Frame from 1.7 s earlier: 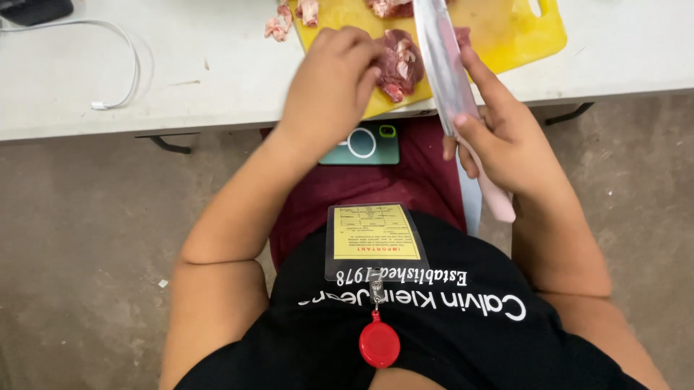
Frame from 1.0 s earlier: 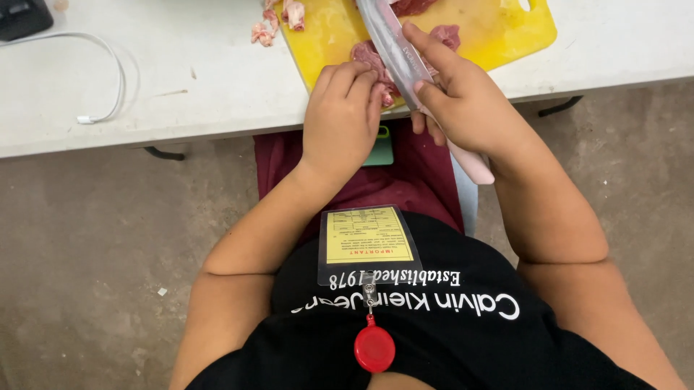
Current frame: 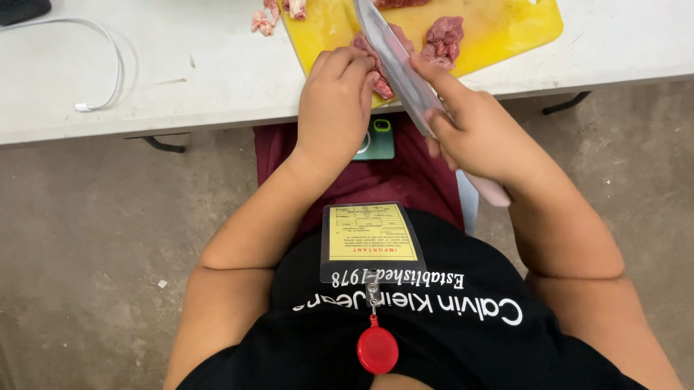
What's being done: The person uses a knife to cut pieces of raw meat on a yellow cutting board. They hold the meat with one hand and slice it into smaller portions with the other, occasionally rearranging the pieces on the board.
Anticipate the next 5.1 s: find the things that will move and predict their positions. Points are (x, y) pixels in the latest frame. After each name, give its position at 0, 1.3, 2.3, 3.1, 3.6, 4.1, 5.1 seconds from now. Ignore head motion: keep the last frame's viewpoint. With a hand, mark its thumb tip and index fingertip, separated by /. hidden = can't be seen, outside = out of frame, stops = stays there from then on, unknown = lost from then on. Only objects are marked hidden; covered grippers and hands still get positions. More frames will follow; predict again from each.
kitchen knife with pink handle: (420, 97) (423, 115) (419, 123) (418, 115) (426, 124) (401, 123) (428, 114)
left hand: (373, 72)/(375, 61) (367, 71)/(365, 53) (363, 71)/(365, 54) (354, 67)/(360, 50) (314, 60)/(330, 44) (299, 60)/(316, 31) (337, 58)/(318, 34)
right hand: (437, 113)/(411, 59) (438, 128)/(413, 76) (432, 137)/(410, 86) (430, 120)/(403, 76) (445, 140)/(407, 88) (443, 174)/(405, 126) (450, 154)/(431, 97)

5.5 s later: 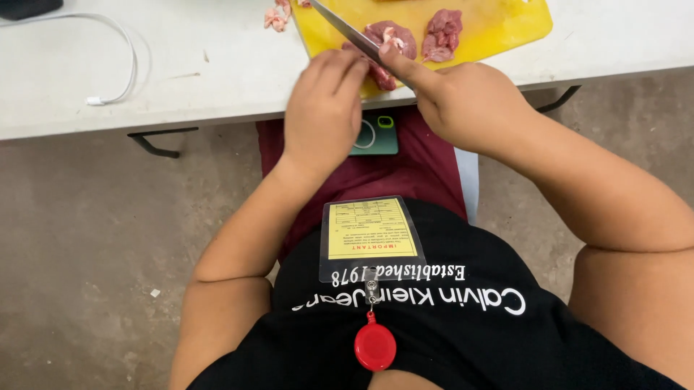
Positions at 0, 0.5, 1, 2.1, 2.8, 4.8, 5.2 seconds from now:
kitchen knife with pink handle: (388, 63) (386, 62) (406, 76) (421, 111) (375, 54) (574, 81) (527, 70)
left hand: (354, 84)/(363, 61) (364, 93)/(371, 70) (365, 93)/(374, 64) (368, 102)/(359, 78) (358, 97)/(359, 79) outside (372, 67)/(366, 40)
right hand: (428, 94)/(385, 51) (426, 80)/(383, 45) (445, 99)/(402, 58) (451, 138)/(425, 92) (433, 60)/(365, 42) (574, 98)/(608, 45) (531, 95)/(553, 38)

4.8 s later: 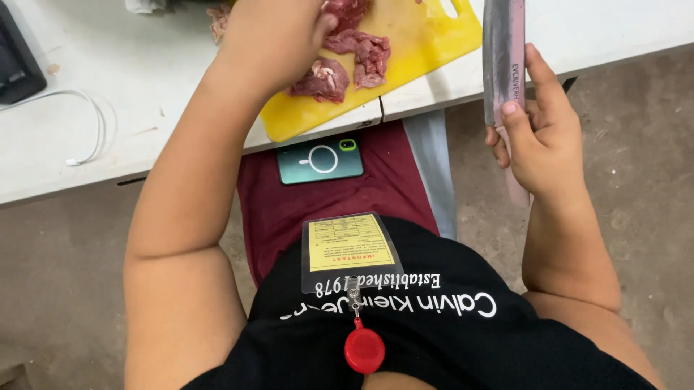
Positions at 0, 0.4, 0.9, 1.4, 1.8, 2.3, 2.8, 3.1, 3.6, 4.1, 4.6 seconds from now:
kitchen knife with pink handle: (505, 87) (455, 83) (417, 93) (347, 97) (335, 87) (321, 79) (333, 114) (314, 83) (330, 119) (318, 112) (306, 94)
small chunk of raw meat: (322, 80) (324, 81) (309, 69) (293, 79) (293, 76) (294, 79) (294, 81) (290, 79) (294, 80) (288, 80) (283, 80)
left hand: (325, 17)/(315, 10) (320, 97)/(312, 74) (303, 46)/(303, 53) (285, 92)/(284, 74) (286, 91)/(276, 73) (290, 80)/(288, 63) (292, 79)/(287, 65) (282, 79)/(287, 70) (280, 79)/(285, 73) (278, 80)/(284, 76) (275, 82)/(281, 75)
right hand: (509, 103)/(530, 49) (463, 106)/(471, 50) (425, 119)/(431, 67) (363, 111)/(346, 59) (350, 105)/(339, 55) (331, 85)/(314, 39) (346, 123)/(326, 76) (327, 90)/(306, 46) (340, 127)/(322, 83) (329, 121)/(307, 73) (315, 103)/(294, 52)

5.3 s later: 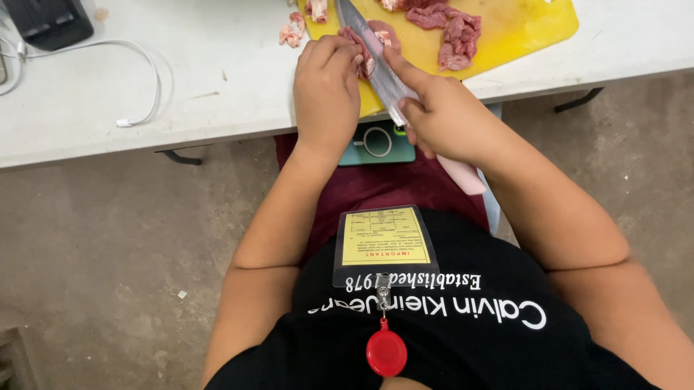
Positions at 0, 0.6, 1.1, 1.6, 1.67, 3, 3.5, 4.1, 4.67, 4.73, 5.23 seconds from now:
kitchen knife with pink handle: (395, 93) (417, 127) (431, 154) (397, 106) (399, 105) (412, 97) (584, 77) (518, 82) (475, 93) (466, 92) (461, 90)
small chunk of raw meat: (371, 49) (378, 57) (375, 61) (373, 60) (373, 58) (390, 48) (390, 48) (393, 57) stops
thin slice of raw meat: hidden hidden hidden hidden hidden (348, 77) (389, 48) (434, 16) stops
left hand: (351, 56)/(359, 49) (314, 54)/(328, 42) (328, 41)/(327, 37) (333, 64)/(334, 50) (330, 65)/(335, 48) (334, 70)/(348, 65) (427, 22)/outside (383, 65)/(382, 48) (357, 8)/(347, 12) (356, 16)/(341, 16) (351, 10)/outside
right hand: (409, 103)/(383, 48) (448, 159)/(421, 103) (465, 196)/(433, 128) (422, 139)/(399, 76) (422, 138)/(400, 76) (440, 107)/(395, 57) (594, 103)/(614, 19) (530, 108)/(529, 40) (491, 118)/(484, 57) (484, 118)/(475, 58) (475, 115)/(465, 55)

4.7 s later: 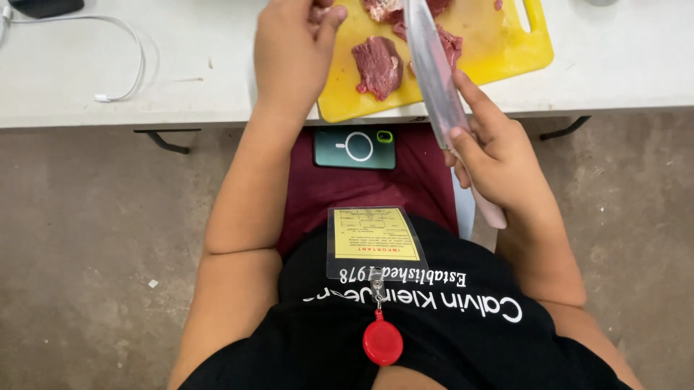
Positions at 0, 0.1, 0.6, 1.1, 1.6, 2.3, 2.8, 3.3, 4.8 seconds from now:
kitchen knife with pink handle: (445, 106) (437, 104) (432, 102) (432, 103) (411, 85) (396, 62) (401, 90) (411, 84) (415, 125)
left hand: (341, 12)/(330, 14) (339, 20)/(324, 17) (336, 13)/outside unknown
right hand: (458, 132)/(456, 73) (451, 131)/(447, 73) (443, 128)/(438, 68) (442, 128)/(436, 70) (421, 104)/(420, 45) (411, 84)/(403, 21) (415, 114)/(406, 53) (428, 108)/(420, 43) (428, 139)/(417, 82)

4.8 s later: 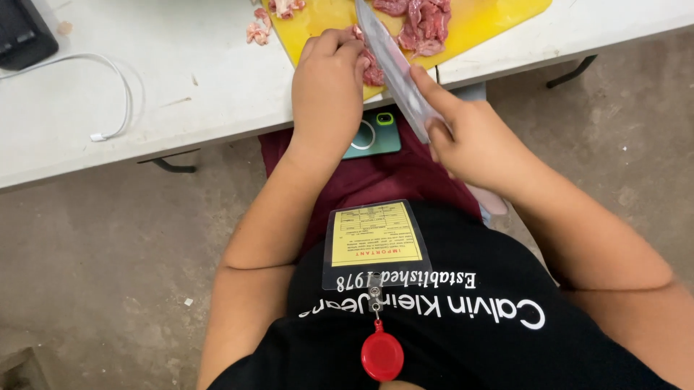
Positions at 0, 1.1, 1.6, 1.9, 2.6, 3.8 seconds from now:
kitchen knife with pink handle: (419, 108) (389, 60) (380, 56) (401, 101) (399, 109) (375, 83)
small chunk of raw meat: (371, 60) (358, 52) (355, 49) (365, 52) (364, 49) (357, 46)
left hand: (360, 60)/(363, 43) (353, 61)/(357, 51) (349, 61)/(355, 55) (348, 60)/(353, 57) (342, 65)/(349, 59) (338, 64)/(346, 59)
right hand: (435, 121)/(413, 62) (405, 76)/(386, 20) (400, 75)/(378, 14) (415, 111)/(395, 53) (414, 122)/(394, 71) (388, 96)/(367, 40)

